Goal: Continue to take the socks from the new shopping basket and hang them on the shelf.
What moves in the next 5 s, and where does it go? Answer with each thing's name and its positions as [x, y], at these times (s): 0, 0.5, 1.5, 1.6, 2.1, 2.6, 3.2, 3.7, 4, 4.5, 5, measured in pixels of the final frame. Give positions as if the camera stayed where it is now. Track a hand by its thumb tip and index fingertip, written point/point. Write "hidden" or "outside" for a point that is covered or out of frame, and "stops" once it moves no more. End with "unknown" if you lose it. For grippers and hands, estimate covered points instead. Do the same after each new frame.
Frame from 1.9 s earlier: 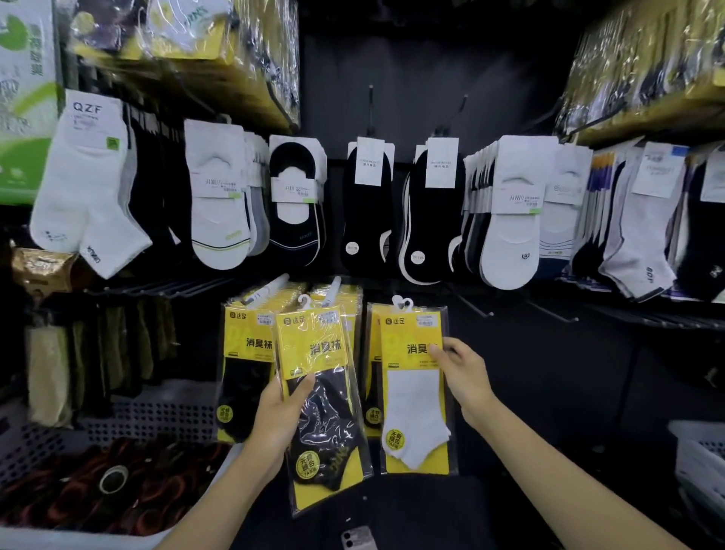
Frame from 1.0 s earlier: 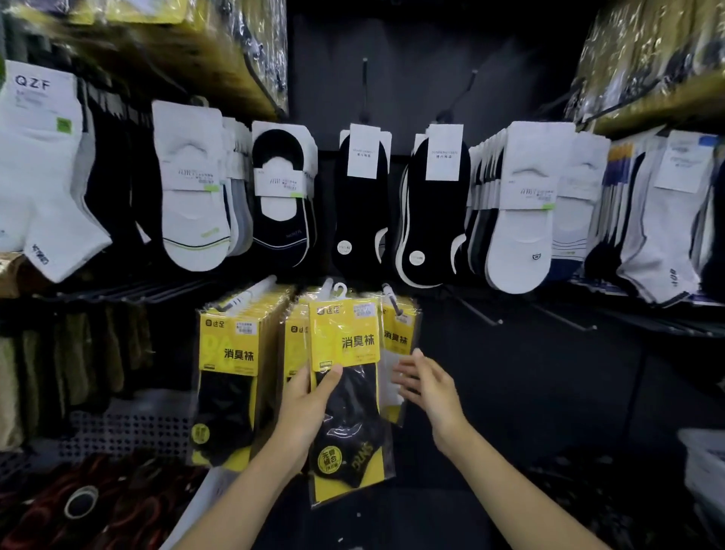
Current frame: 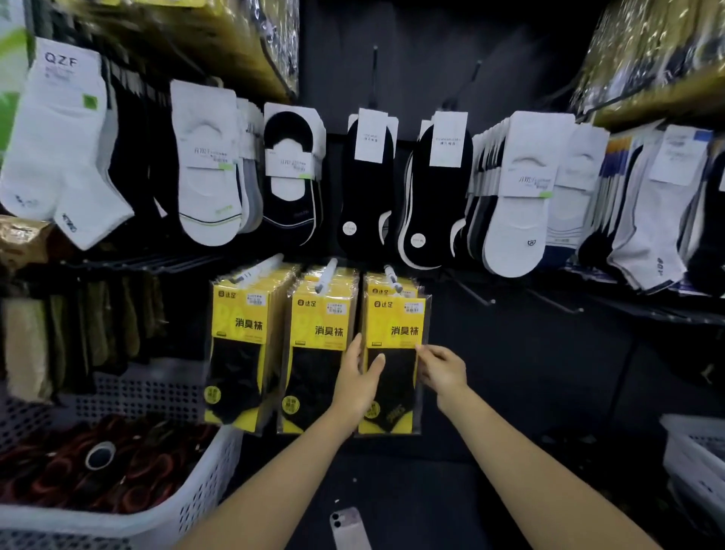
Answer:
yellow pack of white socks with red lettering: hidden outside outside outside outside outside outside [418, 531] [436, 439] [395, 373] [379, 358]
yellow pack of black socks: hidden hidden hidden hidden hidden hidden outside [364, 460] [306, 386] [292, 360] [339, 387]
yellow pack of black socks with white lettering: hidden hidden hidden hidden hidden hidden [323, 538] [335, 408] [261, 347] [243, 324] [296, 348]
left hand: [384, 353]/[361, 331] outside outside outside outside outside outside [355, 444]/[353, 429] [282, 365]/[284, 360] [267, 337]/[271, 337] [313, 361]/[314, 352]
right hand: [416, 346]/[417, 348] outside outside outside outside outside outside [438, 460]/[429, 461] [452, 392]/[442, 394] [413, 349]/[409, 354] [403, 345]/[388, 347]

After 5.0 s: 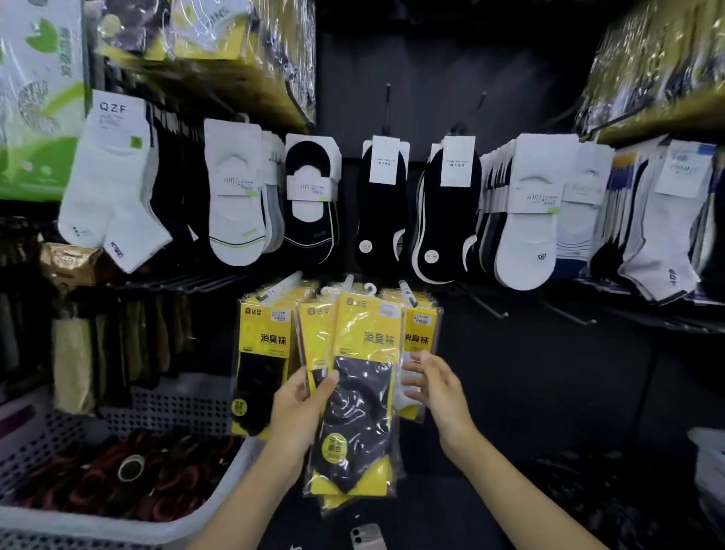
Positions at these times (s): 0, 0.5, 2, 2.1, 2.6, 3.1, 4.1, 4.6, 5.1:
yellow pack of black socks: [361, 397] [433, 416] [389, 332] [389, 332] hidden hidden hidden hidden hidden
yellow pack of black socks with white lettering: [318, 361] [327, 405] [433, 392] [426, 388] [409, 364] [404, 368] stops
left hand: [336, 372]/[337, 364] [317, 370]/[318, 362] [406, 357]/[399, 339] [398, 356]/[390, 339] [395, 369]/[380, 354] outside outside outside [391, 549]/[383, 533]
right hand: [420, 357]/[406, 359] [445, 368]/[436, 365] [443, 346]/[437, 347] [433, 342]/[429, 348] [437, 369]/[442, 370] outside outside outside [442, 507]/[444, 485]

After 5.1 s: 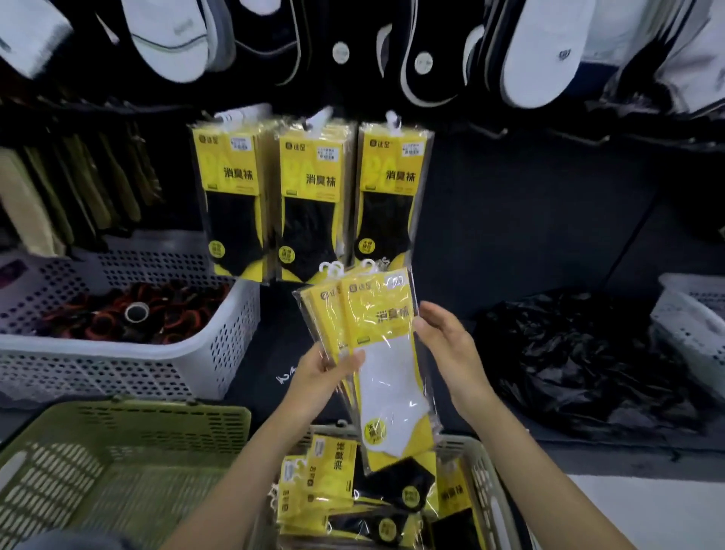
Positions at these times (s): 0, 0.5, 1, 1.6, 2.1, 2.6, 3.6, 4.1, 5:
yellow pack of white socks: [387, 363] [390, 294] [400, 220] [384, 195] [384, 195] [384, 195] hidden hidden hidden
yellow pack of gray socks: [333, 323] [313, 290] [278, 222] [307, 234] [355, 249] [404, 221] [391, 146] hidden hidden
yellow pack of black socks with olive lettering: hidden [254, 228] [207, 159] [255, 176] [306, 184] [289, 223] [392, 255] [392, 220] [389, 138]
yellow pack of white socks: hidden hidden hidden hidden hidden [244, 165] [330, 239] [309, 234] [404, 258]
left hand: [363, 351]/[358, 341] [297, 252]/[305, 249] [255, 173]/[265, 194] [295, 189]/[295, 208] [311, 177]/[319, 214] [260, 149]/[255, 182] [314, 174]/[321, 204] [272, 164]/[292, 193] [384, 189]/[378, 183]
right hand: [412, 320]/[416, 303] [415, 230]/[410, 223] [415, 158]/[411, 157] [386, 176]/[385, 186] [393, 186]/[384, 189] [420, 166]/[416, 163] [419, 190]/[412, 185] [410, 161]/[405, 155] [422, 189]/[417, 190]

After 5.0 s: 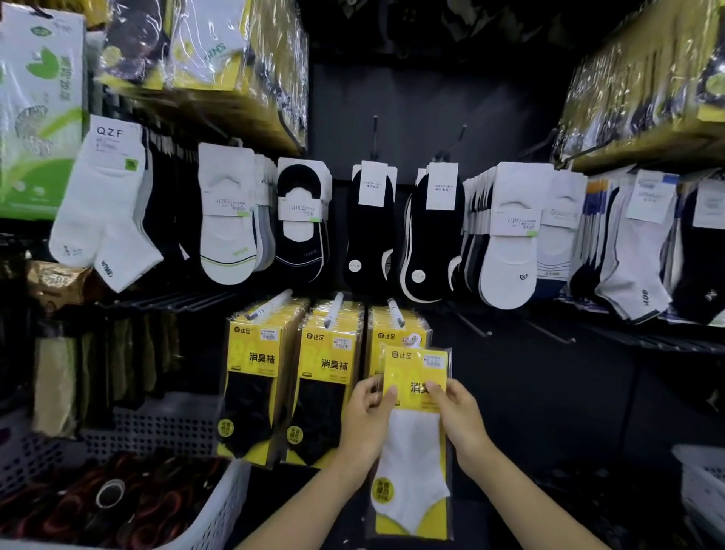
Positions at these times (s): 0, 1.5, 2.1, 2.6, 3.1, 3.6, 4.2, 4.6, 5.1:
yellow pack of white socks: [412, 442] [397, 378] [397, 378] [397, 378] [397, 378] [397, 378] hidden hidden hidden
yellow pack of black socks: hidden outside outside outside outside outside [399, 404] [391, 387] [392, 380]
yellow pack of black socks: hidden outside outside outside [351, 529] [335, 535] [307, 414] [317, 401] [338, 416]
yellow pack of black socks: hidden hidden hidden [298, 547] [325, 509] [301, 452] [268, 355] [280, 345] [303, 356]
left hand: [394, 384]/[388, 376] outside outside outside outside [326, 473]/[325, 478] [294, 364]/[284, 388] [305, 350]/[277, 386] [325, 362]/[313, 378]
right hand: [426, 381]/[422, 381] outside outside outside outside/[429, 529] [437, 477]/[430, 464] [417, 353]/[413, 348] [407, 342]/[411, 353] [408, 360]/[397, 367]

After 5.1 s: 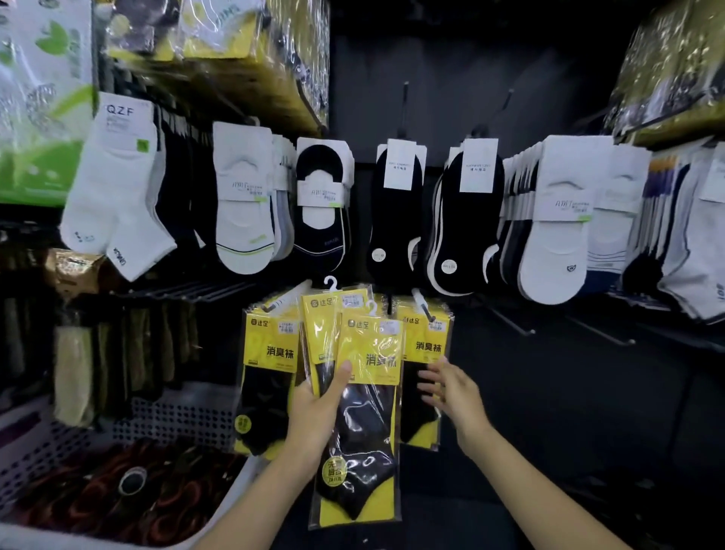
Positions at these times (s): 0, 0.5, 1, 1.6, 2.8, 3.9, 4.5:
yellow pack of black socks: [361, 420] [429, 442] [432, 401] [422, 378] hidden hidden hidden
yellow pack of black socks: [323, 352] [355, 397] [336, 381] [358, 394] [419, 388] [420, 354] [420, 354]
left hand: [348, 360]/[334, 377] [354, 361]/[331, 406] [324, 345]/[297, 389] [352, 360]/[345, 401] [416, 359]/[396, 336] outside outside
right hand: [438, 359]/[425, 366] [456, 376]/[442, 380] [444, 342]/[438, 343] [449, 353]/[436, 356] [445, 355]/[444, 361] outside outside

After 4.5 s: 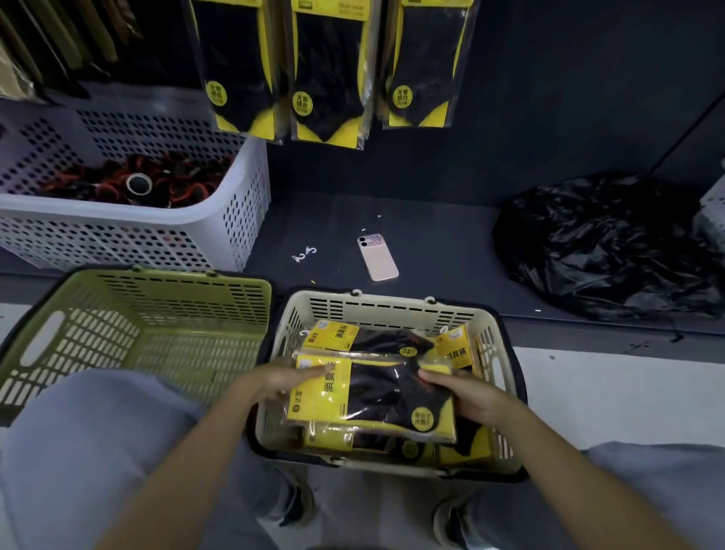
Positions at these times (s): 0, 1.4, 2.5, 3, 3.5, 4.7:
yellow pack of black socks with red lettering: [372, 395] outside outside outside hidden hidden
yellow pack of white socks with green lettering: hidden [349, 95] [358, 60] [464, 83] [430, 54] hidden
yellow pack of gray socks: hidden outside outside [338, 34] [320, 31] [448, 46]
left hand: [337, 362]/[311, 363] outside/[341, 41] outside outside outside outside
right hand: [418, 378]/[410, 374] [513, 41]/[497, 37] outside outside outside outside

